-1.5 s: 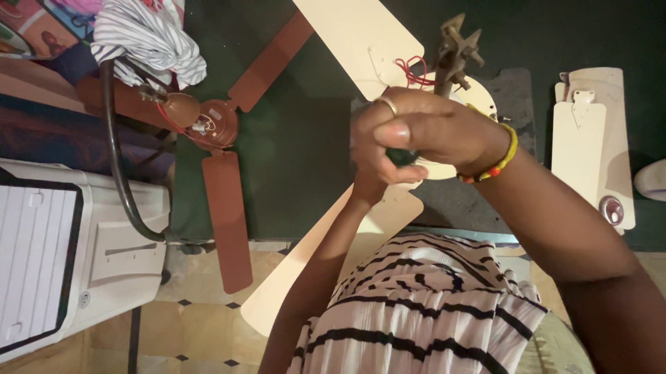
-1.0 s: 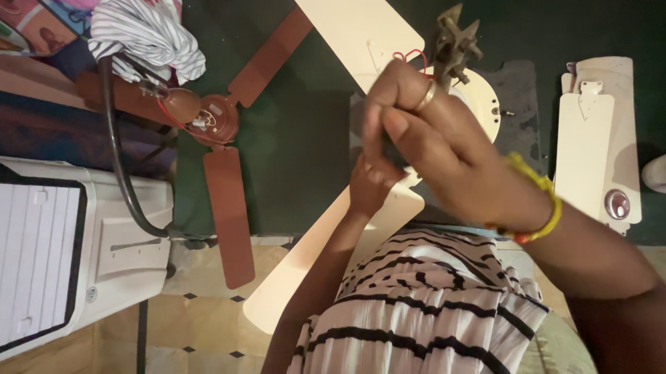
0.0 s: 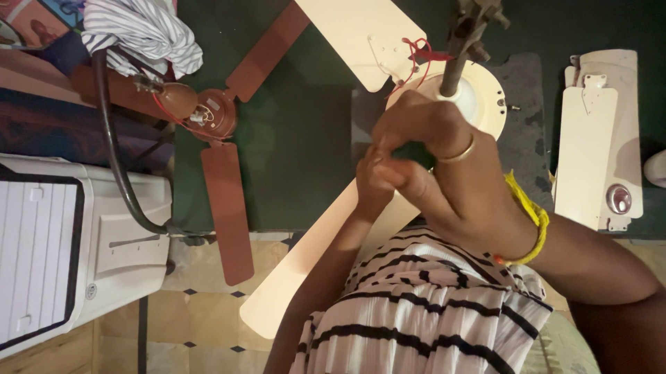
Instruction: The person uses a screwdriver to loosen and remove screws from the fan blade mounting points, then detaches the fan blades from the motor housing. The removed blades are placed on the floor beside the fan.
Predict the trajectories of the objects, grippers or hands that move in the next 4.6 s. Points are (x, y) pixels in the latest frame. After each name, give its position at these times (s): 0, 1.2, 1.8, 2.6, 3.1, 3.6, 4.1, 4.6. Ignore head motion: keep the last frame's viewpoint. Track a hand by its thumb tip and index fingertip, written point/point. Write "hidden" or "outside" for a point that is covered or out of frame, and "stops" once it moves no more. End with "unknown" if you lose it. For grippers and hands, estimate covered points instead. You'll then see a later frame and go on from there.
green-handled screwdriver: (412, 156) (446, 184) (447, 172) (450, 199) (455, 172) (468, 172) (465, 173) (446, 199)
cream ceiling fan: (452, 102) (434, 110) (431, 109) (442, 115) stops
left hand: (394, 165)/(394, 146) (404, 168)/(406, 161) (412, 166)/(409, 162) (421, 171)/(413, 162) (421, 171)/(419, 166) (420, 172)/(418, 170) (420, 172)/(417, 167) (410, 170)/(409, 164)
right hand: (384, 161)/(392, 135) (460, 160)/(451, 185) (459, 149)/(443, 171) (499, 200)/(458, 182) (501, 146)/(454, 163) (519, 138)/(481, 142) (519, 147)/(481, 144) (464, 173)/(439, 189)

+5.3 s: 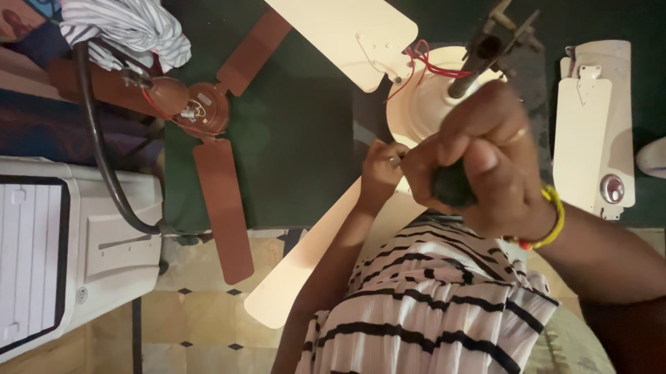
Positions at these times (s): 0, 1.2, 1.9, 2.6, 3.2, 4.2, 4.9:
green-handled screwdriver: (447, 183) (427, 194) (486, 172) (462, 203) (428, 170) hidden (503, 172)
left hand: (408, 158)/(407, 151) (411, 153)/(398, 136) (418, 157)/(413, 147) (409, 154)/(405, 144) (417, 156)/(406, 145) (414, 156)/(404, 146) (426, 158)/(421, 145)
right hand: (487, 147)/(456, 149) (457, 175)/(435, 165) (460, 156)/(465, 162) (435, 242)/(453, 234) (432, 205)/(442, 216) (449, 207)/(431, 208) (522, 165)/(497, 157)

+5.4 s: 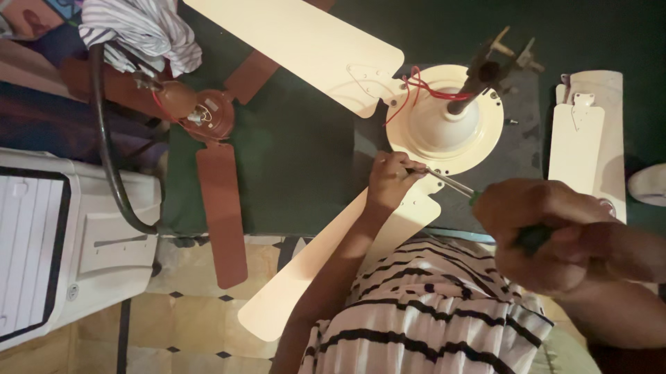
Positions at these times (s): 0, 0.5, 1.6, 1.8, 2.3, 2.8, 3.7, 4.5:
green-handled screwdriver: (489, 204) (463, 184) (496, 210) (491, 202) (480, 213) (478, 215) (489, 217) (486, 203)
left hand: (425, 172)/(411, 163) (428, 170)/(417, 159) (417, 168)/(413, 164) (416, 168)/(413, 166) (422, 168)/(412, 165) (420, 167)/(412, 165) (422, 168)/(428, 164) (422, 168)/(430, 164)
right hand: (537, 236)/(516, 237) (533, 225)/(519, 227) (514, 180)/(507, 178) (515, 176)/(512, 170) (507, 188)/(509, 182) (495, 192)/(487, 192) (510, 196)/(499, 194) (510, 179)/(506, 171)

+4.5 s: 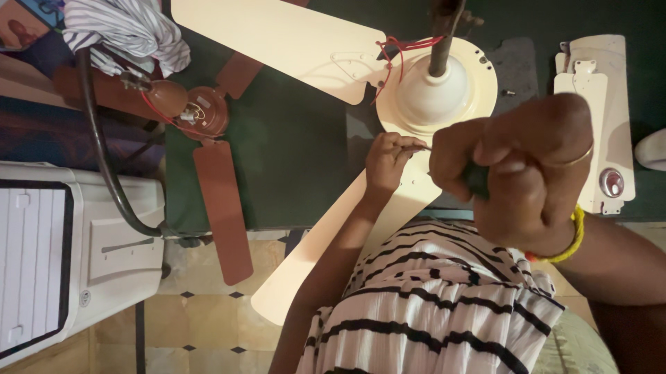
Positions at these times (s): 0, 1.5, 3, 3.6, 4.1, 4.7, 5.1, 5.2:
green-handled screwdriver: (475, 179) (539, 169) (530, 254) (565, 325) (550, 312) (540, 320) (530, 303) (531, 303)
cream ceiling fan: (434, 93) (436, 96) (408, 56) (413, 84) (416, 101) (412, 139) stops
left hand: (416, 149)/(423, 145) (412, 167)/(384, 149) (429, 238)/(388, 210) (470, 265)/(466, 238) (432, 193)/(427, 189) stops
right hand: (498, 151)/(492, 143) (662, 195)/(599, 187) (525, 259)/(564, 269) (573, 325)/(619, 343) (541, 307)/(591, 320) (532, 332)/(578, 324) (525, 309)/(570, 304) (524, 311)/(563, 306)

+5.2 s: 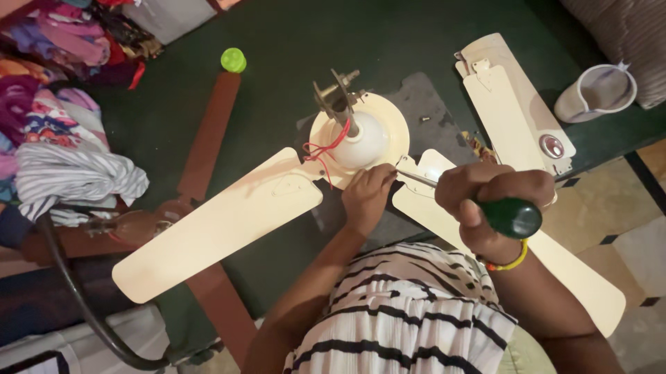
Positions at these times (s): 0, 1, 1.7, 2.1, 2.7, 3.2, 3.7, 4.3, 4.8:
green-handled screwdriver: (468, 199) (453, 221) (444, 146) (477, 150) (482, 150) (471, 169) (461, 158) (465, 162) (459, 192)
right hand: (464, 206)/(492, 191) (443, 222)/(466, 212) (431, 145)/(470, 125) (535, 169)/(515, 131) (542, 166)/(525, 130) (520, 189)/(464, 171) (481, 175)/(449, 175) (489, 155)/(465, 150) (472, 207)/(448, 218)

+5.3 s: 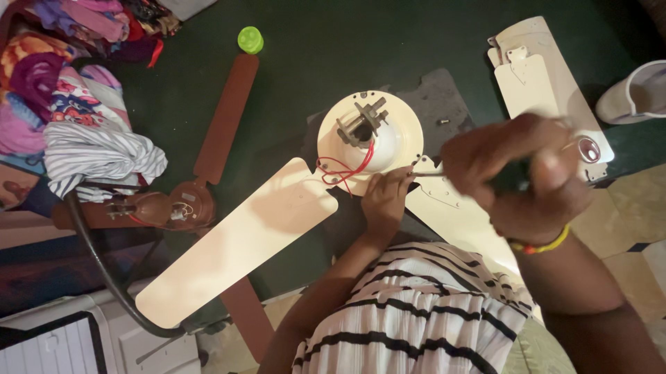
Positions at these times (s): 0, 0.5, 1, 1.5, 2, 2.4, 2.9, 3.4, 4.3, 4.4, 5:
green-handled screwdriver: (481, 175) (515, 157) (477, 204) (465, 173) (481, 202) (503, 206) (462, 204) (431, 190) (467, 200) (494, 185) (493, 178)
right hand: (546, 149)/(484, 169) (610, 133)/(538, 146) (485, 183)/(478, 217) (449, 191)/(439, 176) (467, 236)/(448, 218) (513, 245)/(478, 225) (447, 224)/(421, 212) (456, 244)/(443, 256) (506, 213)/(486, 233) (537, 191)/(512, 213) (528, 187)/(506, 191)

